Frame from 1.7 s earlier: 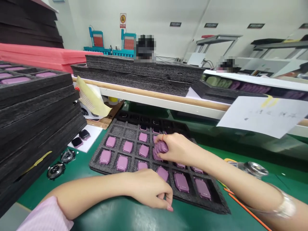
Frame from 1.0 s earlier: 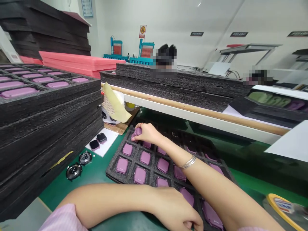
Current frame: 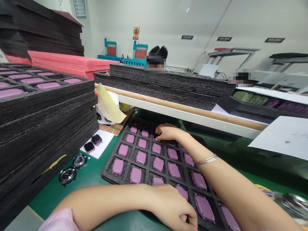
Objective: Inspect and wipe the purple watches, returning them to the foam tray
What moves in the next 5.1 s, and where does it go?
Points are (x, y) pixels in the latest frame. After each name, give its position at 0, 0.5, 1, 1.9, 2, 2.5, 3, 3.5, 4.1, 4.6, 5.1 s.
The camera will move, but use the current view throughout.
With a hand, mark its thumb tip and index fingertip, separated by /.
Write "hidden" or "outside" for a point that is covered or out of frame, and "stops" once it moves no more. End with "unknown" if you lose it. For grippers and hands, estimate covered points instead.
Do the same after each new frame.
stack of purple watches: (157, 135) (170, 138) (184, 143) (205, 144) (203, 141) (224, 198) (232, 207) (219, 200) (214, 197) (220, 202) (217, 197)
left hand: outside outside outside outside (206, 219)/(197, 217) (218, 170)/(216, 176) (230, 180)/(228, 193) (247, 215)/(225, 188) (248, 212)/(230, 197) outside/(227, 191) outside/(216, 187)
right hand: (153, 134)/(153, 132) (165, 137)/(165, 135) (179, 141)/(178, 138) (197, 143)/(197, 138) (197, 145)/(197, 135) (199, 199)/(217, 170) (204, 203)/(231, 167) (199, 199)/(220, 168) (194, 200)/(219, 161) (196, 205)/(226, 160) (196, 208)/(220, 157)

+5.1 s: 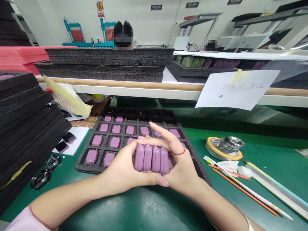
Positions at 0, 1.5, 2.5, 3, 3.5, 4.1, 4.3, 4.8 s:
stack of purple watches: (152, 158) (150, 165) (156, 162) (151, 160) (154, 159) (155, 158) (155, 159) (155, 161)
small white wipe: (244, 171) (244, 171) (244, 171) (244, 171) (244, 171) (254, 170) (256, 170) (249, 139)
left hand: (169, 186)/(157, 151) (168, 182)/(164, 154) (169, 191)/(161, 140) (166, 171)/(161, 153) (172, 184)/(162, 152) (174, 170)/(159, 148) (172, 170)/(161, 152) (171, 175)/(162, 156)
right hand: (137, 173)/(149, 125) (170, 140)/(144, 128) (139, 170)/(156, 124) (138, 166)/(156, 119) (141, 171)/(160, 117) (232, 160)/(223, 155) (247, 163)/(250, 163) (244, 140)/(241, 135)

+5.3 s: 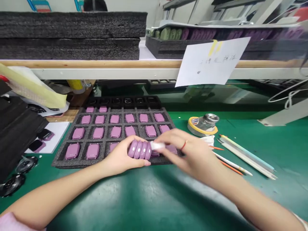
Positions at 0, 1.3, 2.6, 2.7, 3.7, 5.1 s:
stack of purple watches: (140, 150) (140, 150) (136, 149) (139, 150) (139, 148) (132, 150)
small white wipe: (157, 146) (166, 135) (141, 151) (145, 148) (194, 138) (179, 136)
left hand: (152, 165)/(145, 145) (151, 164)/(143, 146) (152, 165)/(143, 145) (152, 165)/(143, 145) (153, 165)/(142, 140) (152, 168)/(138, 135)
right hand: (160, 144)/(156, 143) (168, 135)/(166, 133) (143, 154)/(142, 155) (144, 149)/(142, 150) (188, 140)/(187, 134) (122, 168)/(121, 113)

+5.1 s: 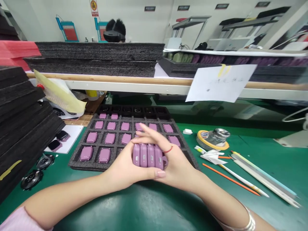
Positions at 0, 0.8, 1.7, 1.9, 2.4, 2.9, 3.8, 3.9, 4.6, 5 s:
stack of purple watches: (148, 156) (149, 155) (154, 160) (154, 158) (155, 159) (154, 157) (149, 159) (150, 160) (148, 163) (145, 159)
left hand: (167, 174)/(151, 142) (169, 171)/(155, 146) (155, 145)/(160, 148) (168, 182)/(157, 146) (164, 176)/(158, 146) (160, 160)/(159, 143) (166, 175)/(159, 146) (164, 171)/(157, 144) (169, 184)/(162, 146) (164, 169)/(154, 146)
right hand: (139, 171)/(141, 122) (181, 135)/(181, 132) (141, 169)/(148, 122) (139, 170)/(148, 122) (140, 171)/(151, 122) (143, 165)/(153, 119) (139, 167)/(148, 125) (139, 167)/(149, 126) (142, 167)/(149, 132) (147, 155)/(137, 147)

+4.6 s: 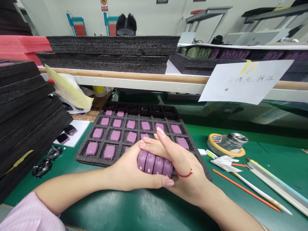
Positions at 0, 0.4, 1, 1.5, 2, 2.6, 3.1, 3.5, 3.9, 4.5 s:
stack of purple watches: (155, 164) (152, 159) (153, 162) (153, 162) (154, 163) (156, 167) (155, 165) (156, 169) (153, 163) (150, 161)
left hand: (177, 188)/(171, 147) (172, 171)/(162, 146) (177, 179)/(170, 143) (176, 176)/(169, 145) (174, 178)/(168, 146) (168, 182)/(165, 152) (170, 191)/(162, 145) (168, 193)/(161, 127) (163, 172)/(165, 128) (164, 177)/(159, 143)
right hand: (148, 167)/(159, 132) (155, 155)/(144, 146) (159, 166)/(145, 148) (157, 164)/(143, 151) (155, 168)/(143, 150) (193, 119)/(171, 115) (149, 182)/(158, 133) (150, 175)/(150, 153) (186, 165)/(187, 141) (158, 174)/(159, 152)

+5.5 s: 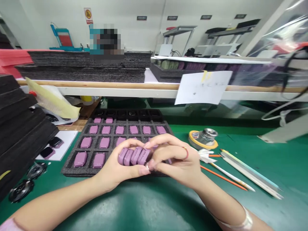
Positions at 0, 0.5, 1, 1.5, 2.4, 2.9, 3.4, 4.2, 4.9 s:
stack of purple watches: (134, 157) (138, 155) (139, 159) stops
small white wipe: hidden (185, 146) (163, 158) (152, 164) (151, 158) (159, 158) (153, 160) (173, 146) (157, 158)
left hand: (148, 170)/(142, 147) (151, 162)/(141, 145) (150, 167)/(149, 152) (150, 167)/(148, 154) stops
right hand: (145, 161)/(148, 167) (190, 147)/(183, 143) (167, 156)/(166, 153) (154, 160)/(151, 160) (156, 158)/(151, 158) (159, 157)/(157, 156) (157, 158)/(151, 158) (170, 146)/(171, 142) (156, 156)/(154, 158)

